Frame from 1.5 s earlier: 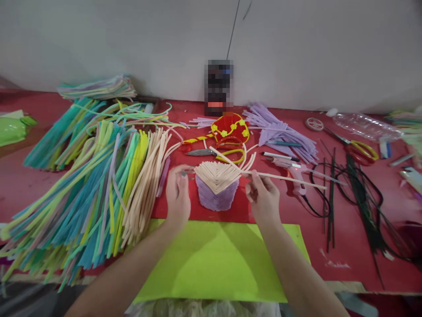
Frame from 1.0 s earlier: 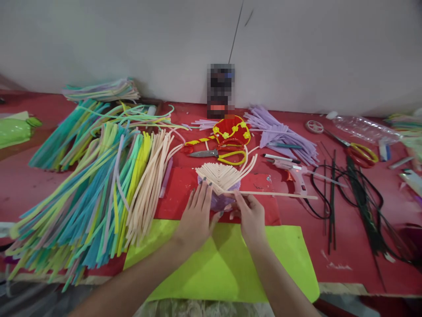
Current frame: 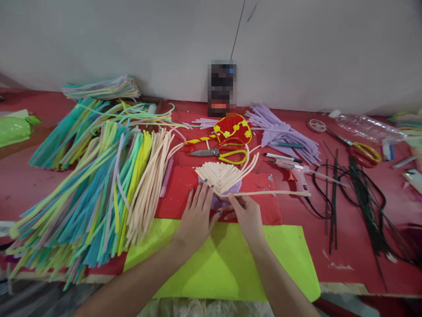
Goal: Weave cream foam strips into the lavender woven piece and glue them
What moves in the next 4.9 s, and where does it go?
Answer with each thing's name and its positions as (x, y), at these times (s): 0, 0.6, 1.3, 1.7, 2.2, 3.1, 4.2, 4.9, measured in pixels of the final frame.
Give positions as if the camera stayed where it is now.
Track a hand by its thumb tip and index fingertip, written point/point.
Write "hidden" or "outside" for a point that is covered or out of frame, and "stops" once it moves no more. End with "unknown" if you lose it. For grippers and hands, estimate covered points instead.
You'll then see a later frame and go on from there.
cream pipe-cleaner strip: (262, 193) (262, 192) (251, 174) (246, 172) (246, 173) (249, 179) (249, 175) (248, 175)
left hand: (215, 210)/(212, 189) (217, 213)/(215, 192) (219, 214)/(221, 195) (218, 213)/(221, 196) (217, 215)/(216, 195) stops
right hand: (228, 193)/(226, 198) (228, 193)/(226, 197) (235, 179)/(240, 188) (236, 176)/(240, 183) (236, 182)/(237, 182) (229, 192)/(220, 196) (225, 194)/(220, 196) (231, 189)/(220, 197)

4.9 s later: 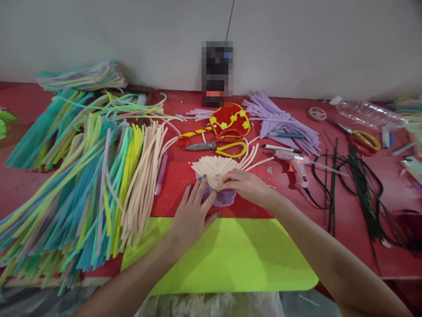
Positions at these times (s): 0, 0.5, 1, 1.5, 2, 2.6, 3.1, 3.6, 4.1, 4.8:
right hand: (229, 184)/(217, 192) (227, 184)/(217, 193) (246, 178)/(236, 178) (252, 181)/(236, 181) (249, 181)/(235, 178) (248, 182)/(235, 178) (248, 182)/(235, 179) (248, 182)/(235, 179) (248, 182)/(235, 178) (247, 188)/(235, 179)

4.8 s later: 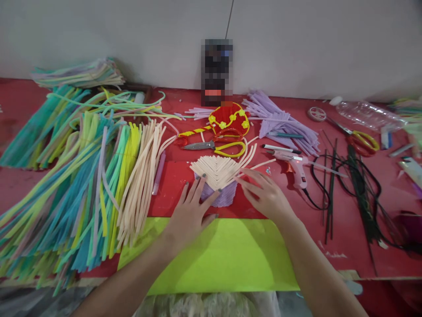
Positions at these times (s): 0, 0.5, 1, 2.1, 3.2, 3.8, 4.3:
right hand: (245, 189)/(233, 179) (232, 206)/(232, 183) (233, 205)/(230, 181) (232, 203)/(229, 182) stops

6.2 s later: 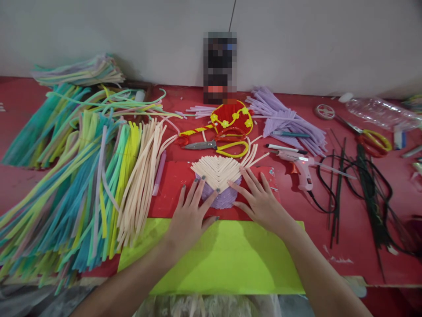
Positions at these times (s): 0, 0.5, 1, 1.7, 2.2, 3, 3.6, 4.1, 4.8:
left hand: (215, 213)/(216, 192) (214, 214)/(215, 190) (207, 201)/(206, 181) (218, 215)/(218, 188) (218, 222)/(223, 198) (219, 227)/(216, 192) (213, 196)/(218, 191) (216, 192)/(219, 193) (214, 191)/(218, 191)

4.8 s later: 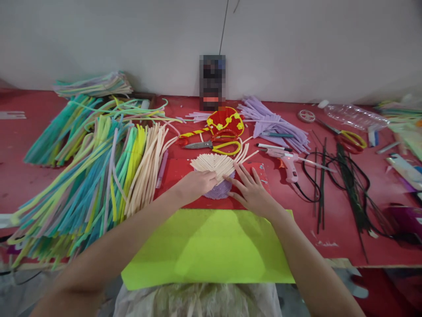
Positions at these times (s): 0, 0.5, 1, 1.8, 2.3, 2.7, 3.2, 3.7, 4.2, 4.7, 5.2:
pink hot glue gun: (287, 160) (287, 160) (287, 160) (287, 160) (287, 160) (287, 160) (287, 160) (287, 160) (287, 160) (288, 158) (302, 152)
left hand: (210, 184)/(215, 185) (211, 183)/(215, 185) (214, 184)/(217, 184) (214, 184)/(217, 184) (214, 196)/(214, 177) (215, 206)/(217, 185) (193, 183)/(196, 178) (192, 183)/(194, 178) (212, 203)/(214, 182) (214, 204)/(215, 184) (215, 205)/(216, 185)

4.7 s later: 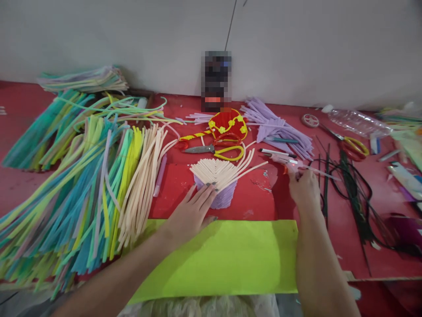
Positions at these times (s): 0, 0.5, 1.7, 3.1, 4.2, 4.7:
pink hot glue gun: (292, 165) (308, 161) (259, 176) (254, 179) stops
right hand: (290, 170)/(295, 173) (304, 174)/(315, 169) (251, 192)/(267, 183) (251, 192)/(261, 184) (250, 193)/(257, 188) (251, 194)/(258, 189)

